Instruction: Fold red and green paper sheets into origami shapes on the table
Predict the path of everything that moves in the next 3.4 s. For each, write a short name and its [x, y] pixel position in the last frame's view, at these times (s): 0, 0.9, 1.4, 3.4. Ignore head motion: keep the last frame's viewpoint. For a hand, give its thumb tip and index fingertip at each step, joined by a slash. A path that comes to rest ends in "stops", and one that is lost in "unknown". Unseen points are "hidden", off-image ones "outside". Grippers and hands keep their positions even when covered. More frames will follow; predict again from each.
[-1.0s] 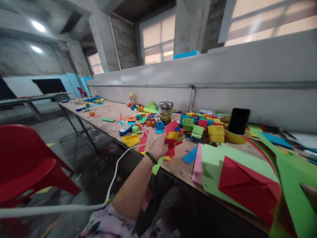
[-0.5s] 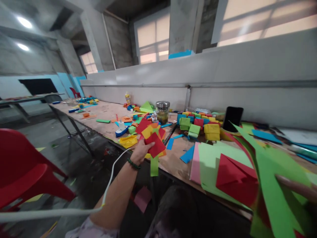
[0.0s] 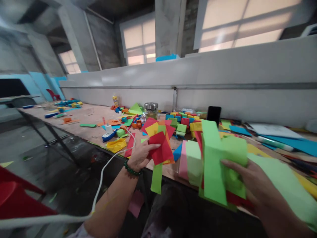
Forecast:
bunch of red, yellow and green paper scraps: [158, 144] [198, 146] [178, 147] [199, 153]
bunch of green and red paper offcuts: [220, 165] [205, 177] [199, 180] [199, 203]
left hand: [161, 144]/[159, 139] [197, 146]/[196, 141] [175, 130]/[174, 130] [127, 144]/[123, 142]
right hand: [217, 162]/[221, 152] [197, 149]/[195, 145] [181, 155]/[181, 151] [195, 162]/[202, 161]

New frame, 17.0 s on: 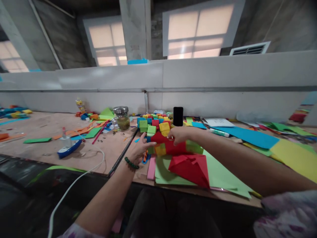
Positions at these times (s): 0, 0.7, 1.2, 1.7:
left hand: [157, 143]/[151, 131] [166, 145]/[159, 131] [158, 140]/[156, 141] [163, 147]/[157, 131]

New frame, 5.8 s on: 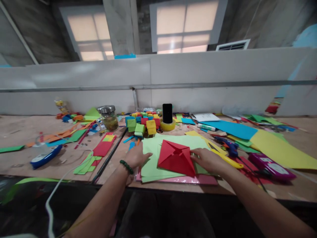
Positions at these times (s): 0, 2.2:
red folded origami sheet: [176, 157] [168, 160]
right hand: [191, 154]/[190, 153] [198, 158]/[201, 149]

